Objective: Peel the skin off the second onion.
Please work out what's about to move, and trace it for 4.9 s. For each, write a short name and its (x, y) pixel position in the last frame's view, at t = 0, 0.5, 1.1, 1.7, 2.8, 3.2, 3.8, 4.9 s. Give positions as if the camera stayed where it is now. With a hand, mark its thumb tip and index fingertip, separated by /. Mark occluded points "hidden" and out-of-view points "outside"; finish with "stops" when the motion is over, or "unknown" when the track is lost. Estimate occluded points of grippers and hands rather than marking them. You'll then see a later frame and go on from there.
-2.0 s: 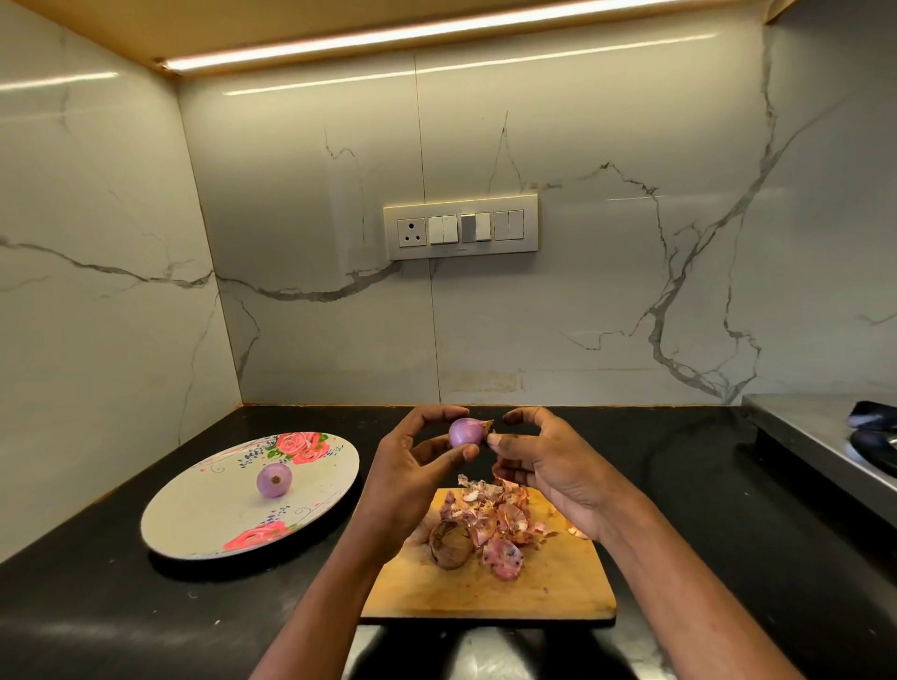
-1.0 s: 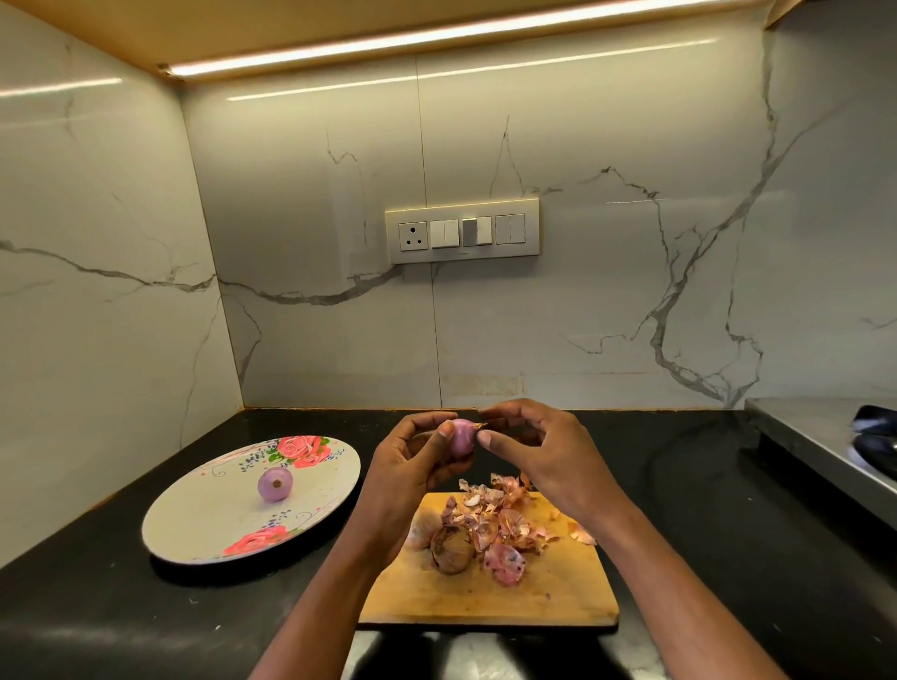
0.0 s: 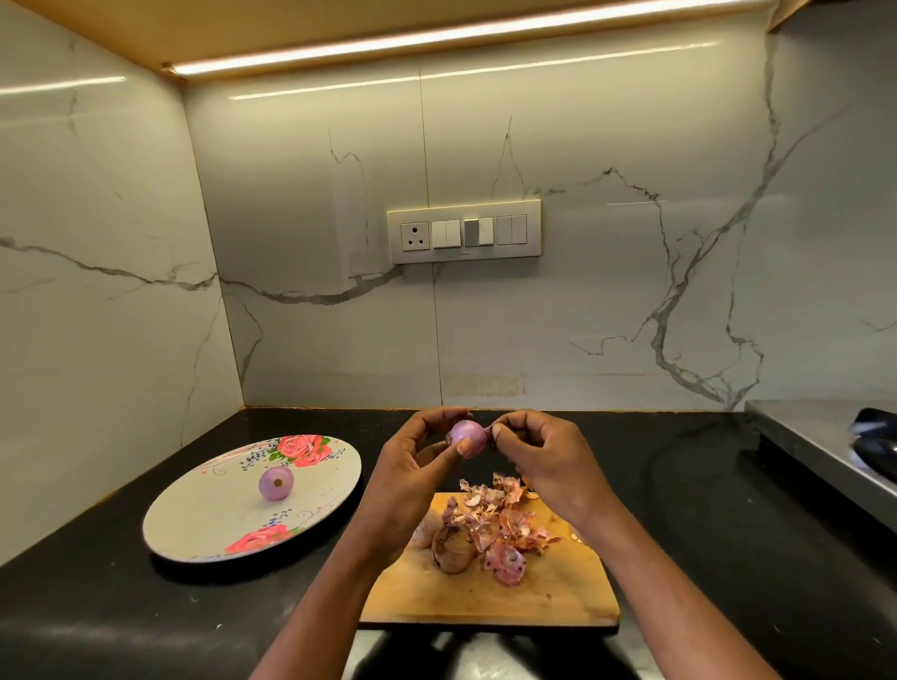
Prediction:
right hand: (494, 428)/(487, 429) (497, 426)/(494, 423) (498, 420)/(489, 418) (496, 447)/(486, 445) (487, 453)/(487, 453) (485, 435)/(490, 445) (493, 426)/(484, 433) (498, 447)/(489, 424)

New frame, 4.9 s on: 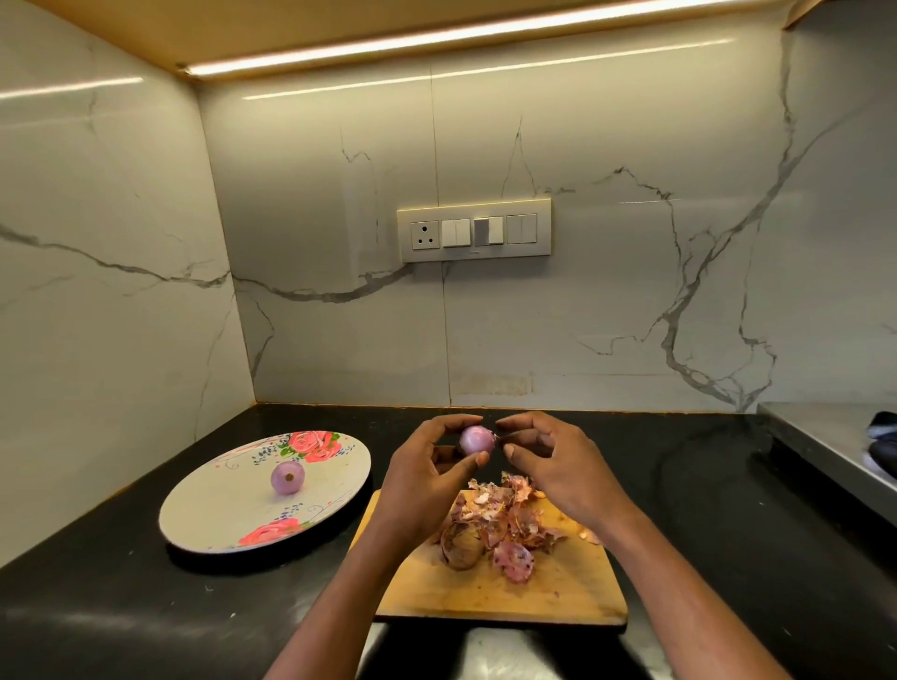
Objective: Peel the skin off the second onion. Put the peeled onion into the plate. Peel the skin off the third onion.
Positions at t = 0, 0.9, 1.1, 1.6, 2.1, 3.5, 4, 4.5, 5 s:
small purple peeled onion: (478, 442) (388, 440) (340, 468) (289, 479) (299, 488) (298, 496) stops
small onion with tan-orange skin: (432, 525) (432, 525) (432, 525) (432, 525) hidden (430, 515) (461, 430) (449, 440) (459, 438)
left hand: (487, 459)/(479, 417) (405, 454)/(390, 417) (358, 480)/(342, 442) (299, 485)/(285, 458) (318, 487)/(302, 464) (439, 533)/(427, 495) (462, 436)/(452, 408) (438, 426)/(462, 428) (464, 440)/(466, 413)
right hand: (507, 445)/(498, 423) (470, 461)/(462, 445) (420, 486)/(410, 469) (371, 455)/(365, 443) (330, 492)/(323, 464) (439, 498)/(431, 495) (478, 427)/(480, 424) (470, 439)/(465, 428) (485, 430)/(479, 434)

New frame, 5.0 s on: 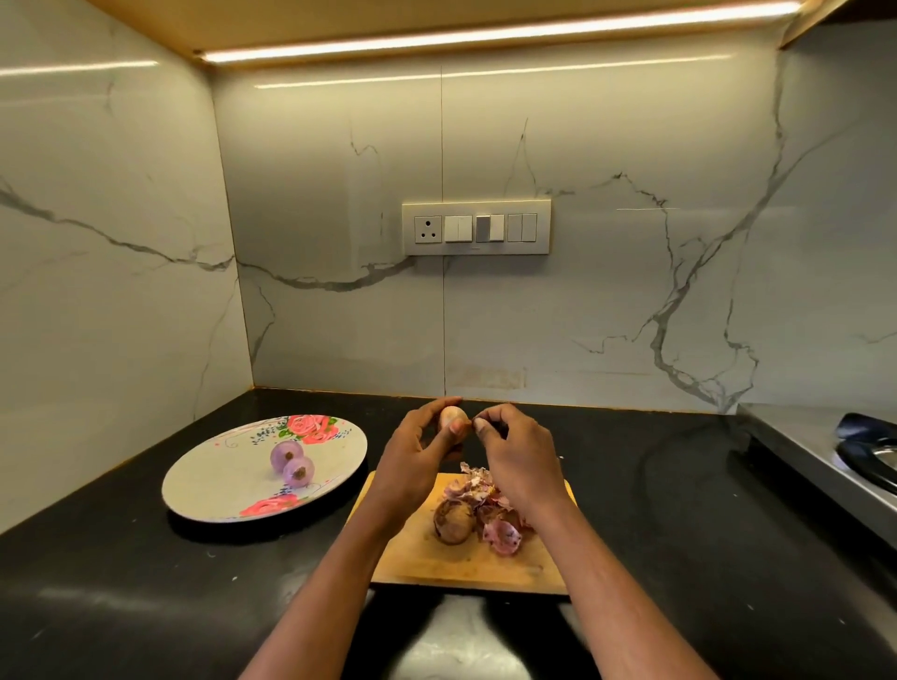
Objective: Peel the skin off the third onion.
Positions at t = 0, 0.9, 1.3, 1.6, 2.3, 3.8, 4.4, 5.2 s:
left hand: (459, 423)/(461, 398) (458, 422)/(462, 396) (440, 416)/(448, 404) (445, 411)/(449, 421) (448, 418)/(453, 402) (445, 417)/(448, 397) (450, 423)/(457, 402) (451, 425)/(454, 405)
right hand: (479, 415)/(473, 419) (484, 412)/(476, 413) (472, 438)/(472, 412) (461, 436)/(460, 426) (482, 417)/(473, 424) (493, 408)/(481, 425) (480, 413)/(476, 411) (471, 425)/(472, 411)

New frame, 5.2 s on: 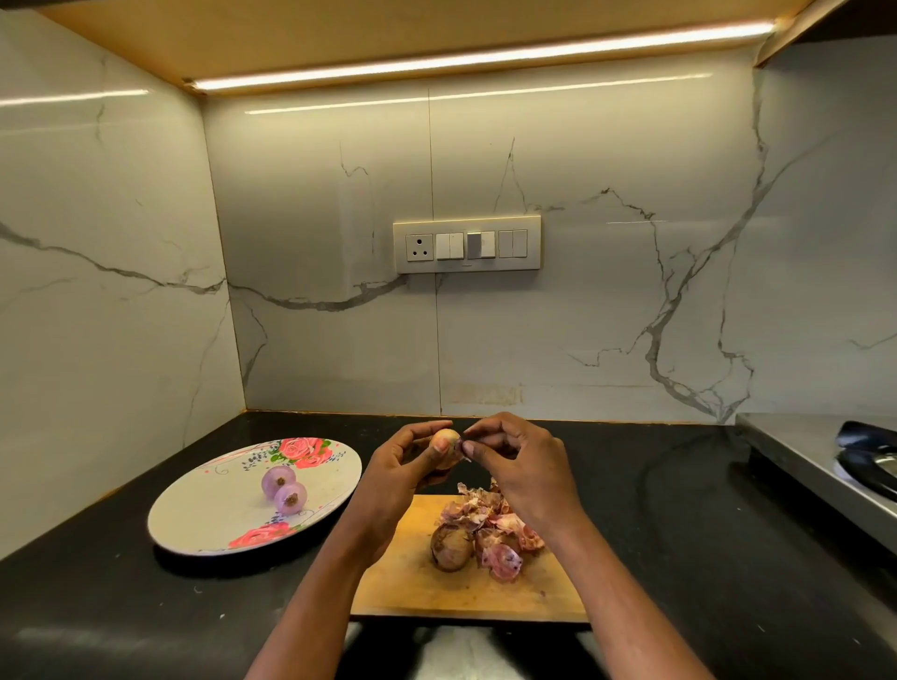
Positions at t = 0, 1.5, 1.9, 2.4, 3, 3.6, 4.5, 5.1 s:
right hand: (466, 444)/(467, 430) (463, 442)/(462, 432) (462, 444)/(461, 437) (473, 430)/(468, 424) (473, 435)/(472, 431) (496, 429)/(492, 428) (460, 437)/(458, 423) (463, 436)/(460, 421)

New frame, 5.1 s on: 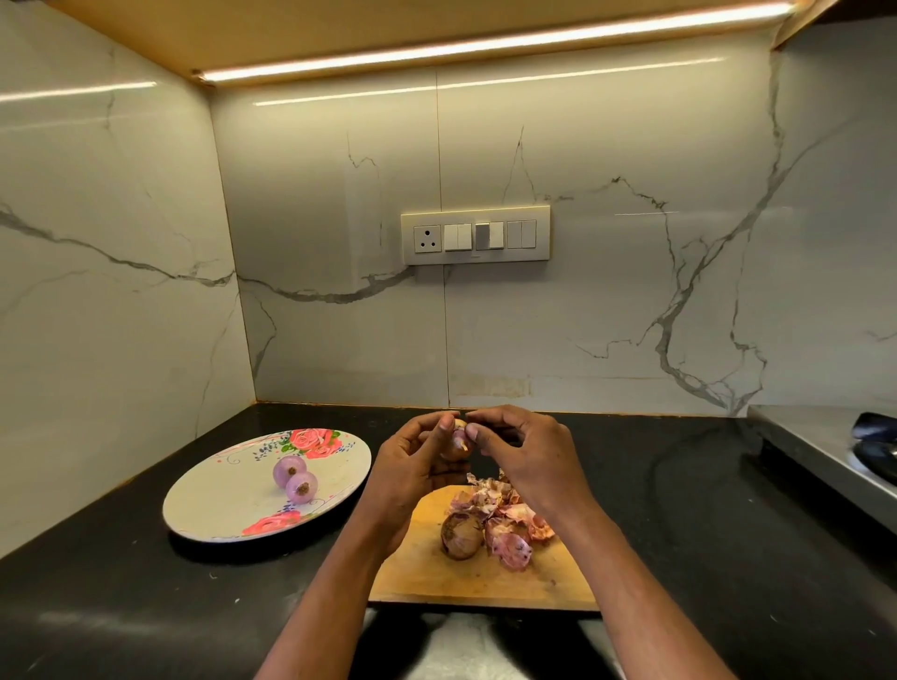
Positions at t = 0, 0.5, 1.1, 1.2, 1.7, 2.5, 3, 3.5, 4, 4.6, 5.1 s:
small onion with tan-orange skin: (455, 437) (454, 446) (454, 432) (458, 429) (457, 420) (456, 425) (458, 418) (444, 409) (454, 418) (458, 425) (448, 422)
left hand: (449, 422)/(458, 418) (449, 426)/(457, 431) (443, 415)/(451, 417) (448, 419)/(455, 415) (460, 432)/(450, 402) (463, 435)/(448, 406) (465, 427)/(455, 404) (448, 424)/(438, 392) (464, 436)/(450, 401) (458, 430)/(458, 412) (439, 423)/(447, 410)
right hand: (473, 426)/(470, 411) (470, 438)/(467, 426) (470, 427)/(469, 419) (475, 424)/(475, 420) (489, 409)/(476, 411) (479, 420)/(476, 414) (485, 406)/(483, 402) (500, 396)/(480, 405) (477, 419)/(475, 412) (472, 422)/(480, 429) (480, 435)/(476, 427)

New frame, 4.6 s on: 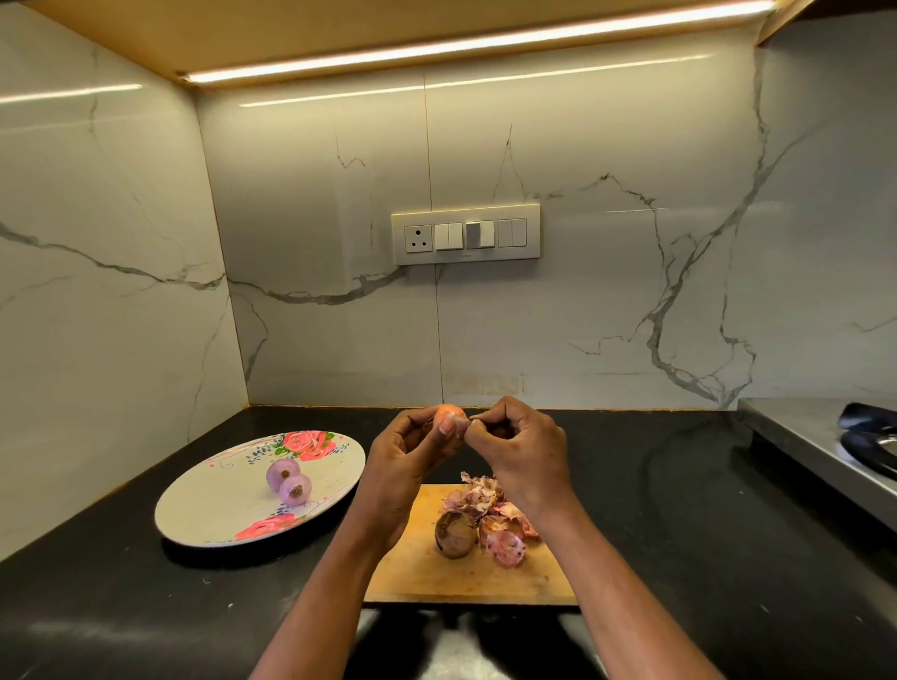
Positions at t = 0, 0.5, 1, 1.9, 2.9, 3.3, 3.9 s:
left hand: (450, 429)/(450, 411) (431, 422)/(440, 409) (446, 428)/(441, 409) (445, 430)/(442, 409) (434, 419)/(435, 403) (441, 425)/(439, 405) (441, 426)/(450, 415)
right hand: (464, 420)/(472, 428) (473, 433)/(469, 425) (461, 422)/(462, 411) (460, 427)/(461, 414) (453, 422)/(461, 405) (460, 425)/(479, 406) (452, 430)/(463, 411)

